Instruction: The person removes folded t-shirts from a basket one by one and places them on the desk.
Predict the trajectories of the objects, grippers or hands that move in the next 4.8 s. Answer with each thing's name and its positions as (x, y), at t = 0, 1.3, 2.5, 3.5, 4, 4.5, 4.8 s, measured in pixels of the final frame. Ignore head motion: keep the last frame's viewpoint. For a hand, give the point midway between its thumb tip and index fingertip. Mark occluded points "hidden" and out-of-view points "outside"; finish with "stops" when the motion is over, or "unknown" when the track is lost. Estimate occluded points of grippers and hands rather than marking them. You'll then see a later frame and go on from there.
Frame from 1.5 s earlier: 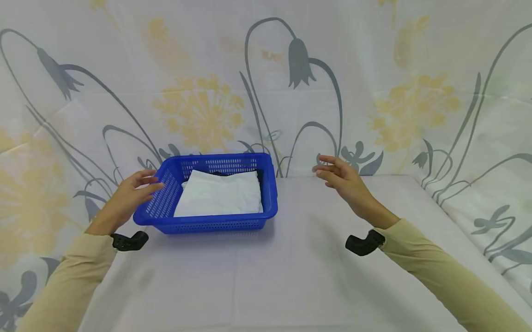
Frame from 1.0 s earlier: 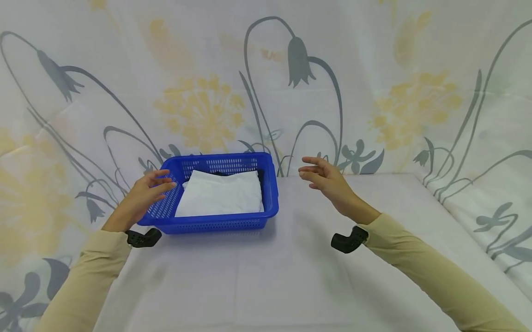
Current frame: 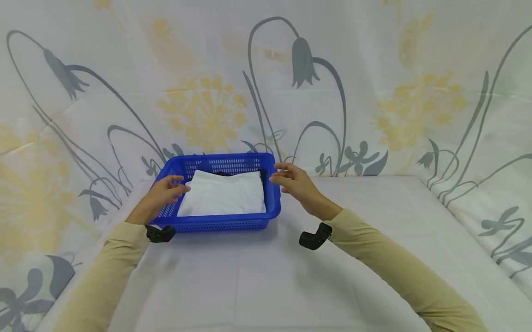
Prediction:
left hand: (190, 182) (191, 194) (191, 198) (192, 194) stops
right hand: (274, 171) (249, 183) (248, 185) (246, 186) (243, 188) stops

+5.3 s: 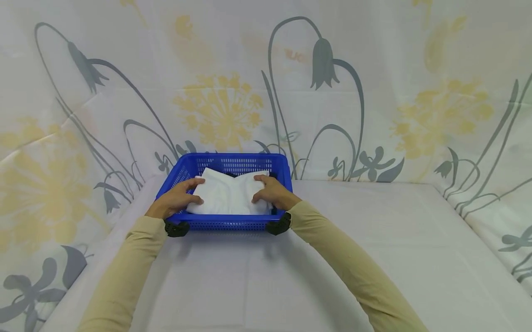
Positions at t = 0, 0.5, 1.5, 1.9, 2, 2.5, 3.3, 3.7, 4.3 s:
folded white t-shirt: (229, 194) (230, 191) (228, 193) (228, 194) (228, 194) (227, 192) (234, 186) (242, 182) (252, 178)
left hand: (207, 191) (206, 187) (206, 185) (206, 186) (205, 185) (205, 182) (207, 177) (213, 174) (220, 171)
right hand: (256, 189) (256, 182) (258, 192) (258, 194) (257, 193) (257, 186) (265, 175) (275, 170) (287, 167)

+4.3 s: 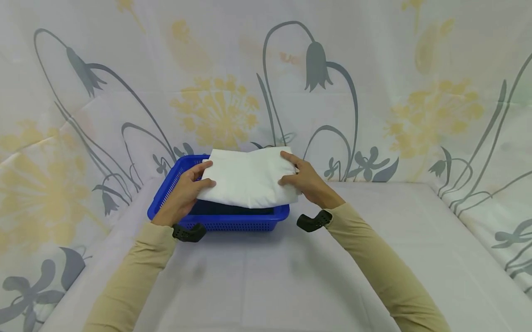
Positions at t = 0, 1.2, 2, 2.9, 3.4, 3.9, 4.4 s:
folded white t-shirt: (248, 178) (282, 177) (312, 177) (338, 178) (352, 180) (362, 184) (366, 189)
left hand: (217, 172) (246, 174) (272, 174) (297, 175) (310, 175) (321, 179) (327, 184)
right hand: (282, 167) (320, 169) (348, 168) (375, 168) (388, 169) (397, 173) (399, 178)

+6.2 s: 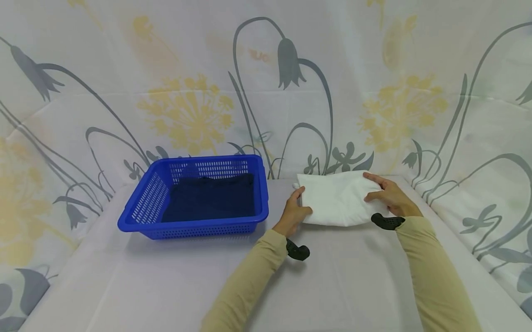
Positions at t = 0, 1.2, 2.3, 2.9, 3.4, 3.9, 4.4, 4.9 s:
left hand: (310, 198) (307, 205) (309, 201) (317, 208) (311, 206) (295, 207) (273, 200) (245, 186)
right hand: (365, 186) (365, 196) (374, 187) (367, 187) (356, 188) (339, 187) (322, 183) (297, 178)

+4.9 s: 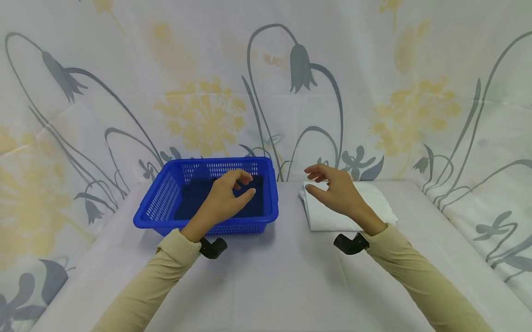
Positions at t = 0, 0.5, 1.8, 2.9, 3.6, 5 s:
left hand: (256, 186) (237, 173) (200, 166) (195, 183) (195, 189) (196, 190)
right hand: (307, 179) (274, 169) (245, 173) (246, 183) (245, 188) (243, 191)

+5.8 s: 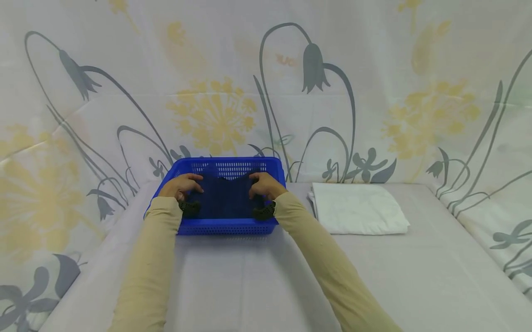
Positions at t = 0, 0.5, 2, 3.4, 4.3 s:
folded navy blue t-shirt: (226, 197) (227, 194) (242, 185) (288, 202) (317, 214)
left hand: (205, 183) (203, 176) (211, 167) (247, 183) (273, 194)
right hand: (251, 186) (254, 180) (278, 165) (329, 182) (359, 196)

